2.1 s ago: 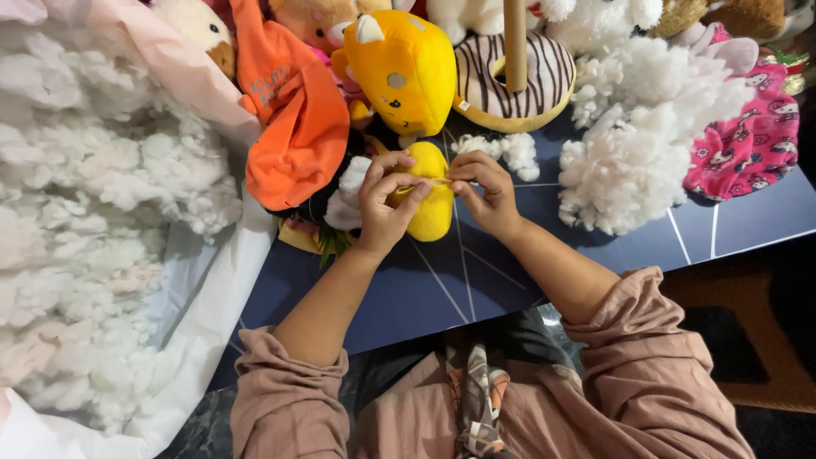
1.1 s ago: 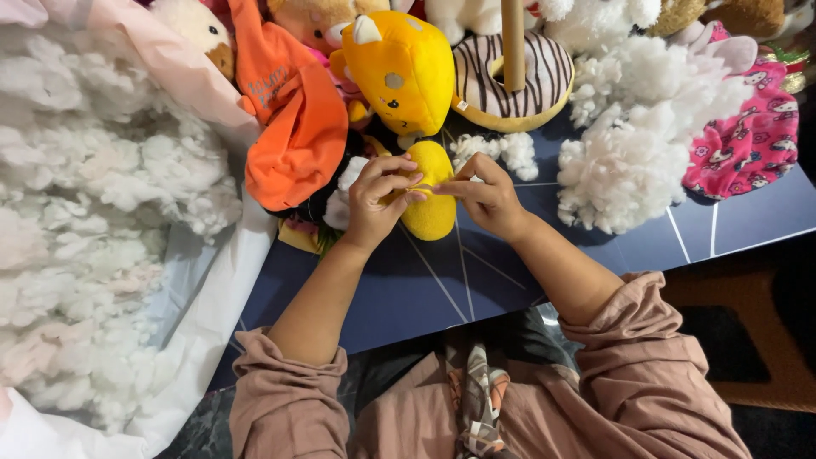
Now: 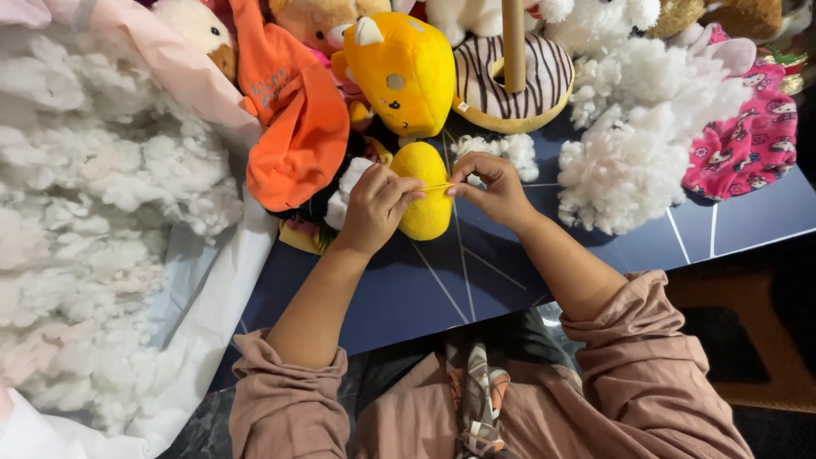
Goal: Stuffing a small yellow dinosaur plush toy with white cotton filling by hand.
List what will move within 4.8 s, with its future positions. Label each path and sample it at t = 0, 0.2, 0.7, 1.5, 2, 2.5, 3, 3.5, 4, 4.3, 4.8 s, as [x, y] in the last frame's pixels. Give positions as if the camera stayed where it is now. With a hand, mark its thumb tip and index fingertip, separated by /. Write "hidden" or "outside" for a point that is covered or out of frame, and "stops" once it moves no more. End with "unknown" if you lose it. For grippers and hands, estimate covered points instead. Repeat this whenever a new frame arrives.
right hand: [442, 190]/[450, 184] [442, 190]/[452, 183] [444, 183]/[448, 180] [446, 184]/[449, 183] [444, 183]/[450, 182] [443, 191]/[443, 179] [442, 190]/[450, 176] [447, 187]/[440, 188] [437, 200]/[442, 187] [434, 202]/[443, 194] [432, 207]/[448, 198]

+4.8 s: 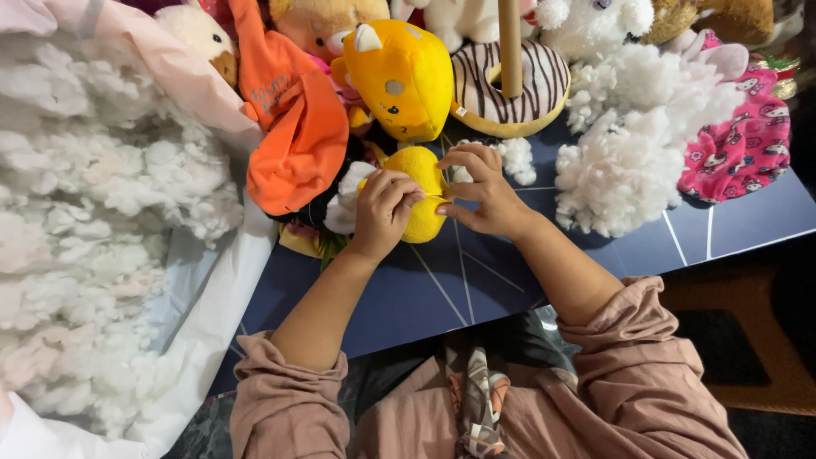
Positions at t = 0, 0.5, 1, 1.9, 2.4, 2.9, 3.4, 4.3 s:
small round yellow plush toy: [417, 194] [415, 192] [415, 192] [417, 192] [417, 192] [420, 187] [439, 204] [448, 232]
left hand: [425, 189]/[421, 192] [420, 186]/[417, 190] [420, 187]/[417, 191] [426, 190]/[421, 191] [427, 190]/[422, 191] [422, 189]/[417, 173] [412, 183]/[413, 162] [427, 192]/[429, 191]
right hand: [431, 209]/[447, 200] [436, 209]/[438, 190] [437, 204]/[444, 181] [440, 189]/[439, 183] [437, 194]/[435, 186] [443, 180]/[444, 177] [461, 162]/[461, 163] [444, 194]/[443, 191]

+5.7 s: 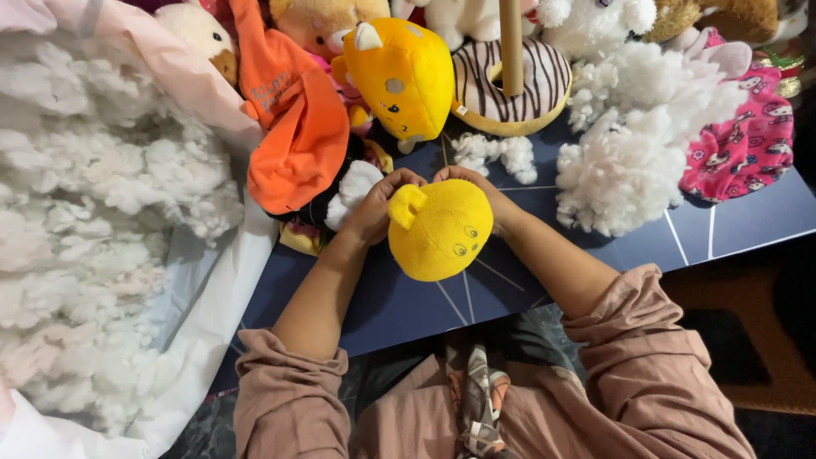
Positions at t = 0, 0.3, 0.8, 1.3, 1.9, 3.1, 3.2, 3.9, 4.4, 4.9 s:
small round yellow plush toy: [440, 229] [434, 224] [429, 234] [450, 237] [447, 196] [441, 185] [441, 186] [420, 194] [421, 191] [423, 178]
left hand: [418, 194]/[414, 188] [412, 188]/[411, 184] [415, 191]/[412, 192] [427, 187]/[425, 206] [415, 174]/[417, 175] [399, 168]/[404, 170] [398, 168]/[404, 170] [389, 166]/[398, 169] [391, 171]/[391, 164] [378, 169]/[382, 171]
right hand: [437, 201]/[434, 184] [435, 201]/[433, 182] [436, 198]/[438, 175] [438, 191]/[445, 167] [460, 178]/[444, 150] [449, 193]/[448, 170] [445, 193]/[445, 181] [450, 226]/[434, 146] [451, 219]/[436, 149] [431, 223]/[439, 142]

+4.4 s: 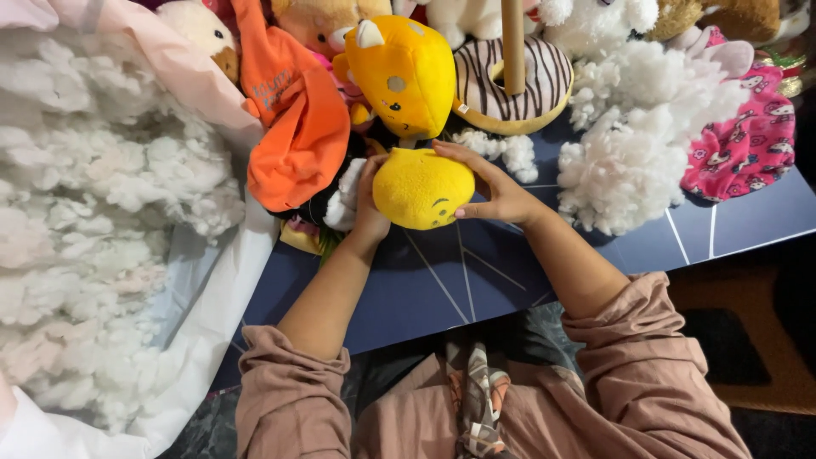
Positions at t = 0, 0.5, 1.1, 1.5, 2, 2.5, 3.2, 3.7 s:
small round yellow plush toy: [422, 189] [424, 176] [432, 178] [430, 198] [410, 183] [411, 186] [418, 177] [412, 171]
left hand: [392, 169]/[392, 162] [379, 167]/[383, 169] [403, 180]/[403, 181] [410, 177]/[407, 177] [432, 195]/[425, 177] [434, 200]/[424, 186] [433, 200]/[428, 183] [430, 191]/[427, 192]
right hand: [452, 217]/[437, 147] [432, 221]/[440, 139] [430, 220]/[435, 147] [445, 192]/[437, 163] [442, 195]/[432, 181] [443, 208]/[429, 197] [440, 189]/[443, 187] [442, 187]/[445, 190]

